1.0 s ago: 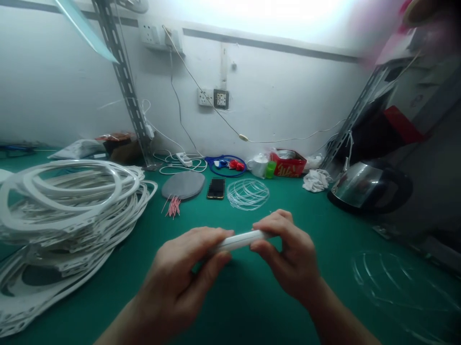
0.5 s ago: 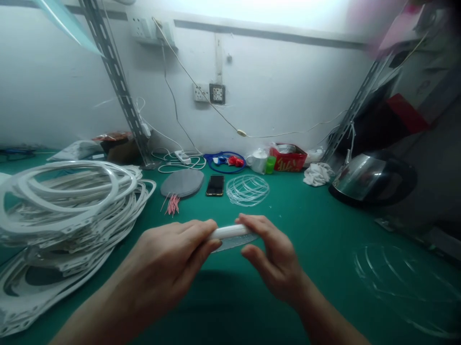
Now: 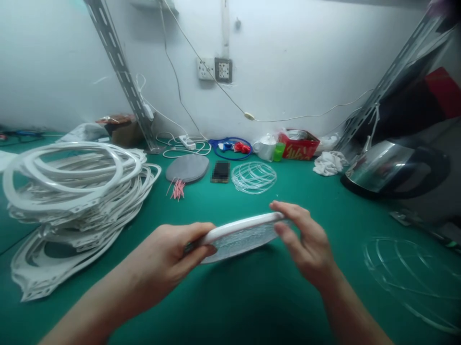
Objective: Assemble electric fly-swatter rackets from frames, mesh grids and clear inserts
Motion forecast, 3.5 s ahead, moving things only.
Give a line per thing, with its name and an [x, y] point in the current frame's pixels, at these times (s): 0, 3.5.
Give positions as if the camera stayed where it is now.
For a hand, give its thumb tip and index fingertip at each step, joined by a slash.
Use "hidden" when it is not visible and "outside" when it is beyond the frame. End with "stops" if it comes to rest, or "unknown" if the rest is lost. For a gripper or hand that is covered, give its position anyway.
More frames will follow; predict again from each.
left hand: [213, 246]/[216, 246] [134, 205]/[138, 197]
right hand: [278, 226]/[272, 207] [286, 208]/[285, 186]

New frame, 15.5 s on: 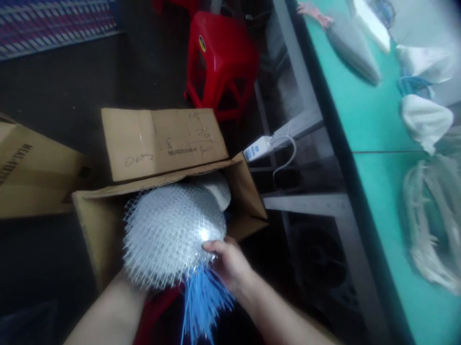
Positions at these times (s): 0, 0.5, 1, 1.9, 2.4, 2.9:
stack of mesh grids with blue wires: [175, 236] [199, 297] hidden hidden outside hidden

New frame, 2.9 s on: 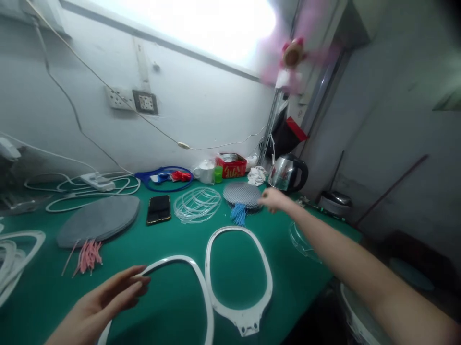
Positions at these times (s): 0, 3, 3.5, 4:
white plastic racket frame: [160, 307] hidden hidden [146, 339]
right hand: [256, 199]/[259, 197] [239, 244]/[239, 231] [243, 240]/[243, 230] unknown

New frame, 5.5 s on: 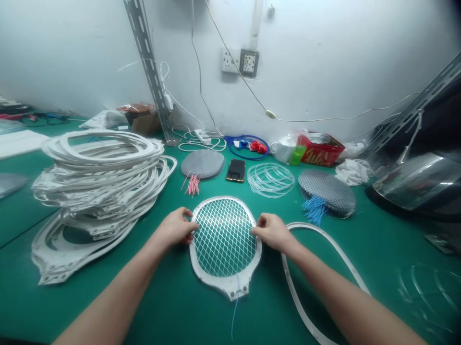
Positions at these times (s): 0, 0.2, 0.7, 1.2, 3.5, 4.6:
single mesh grid with blue wire: [225, 238] [225, 237] [233, 227] [235, 242] [239, 243] [239, 243]
clear ribbed plastic insert: hidden hidden hidden hidden [275, 169] [236, 246]
left hand: [201, 225]/[195, 216] [202, 228]/[193, 219] [212, 214]/[213, 210] [226, 257]/[218, 226] [228, 279]/[231, 251] [228, 279]/[228, 254]
right hand: [253, 230]/[258, 230] [253, 230]/[258, 230] [256, 233]/[265, 231] [254, 249]/[256, 250] [298, 152]/[297, 153] [240, 202]/[235, 206]

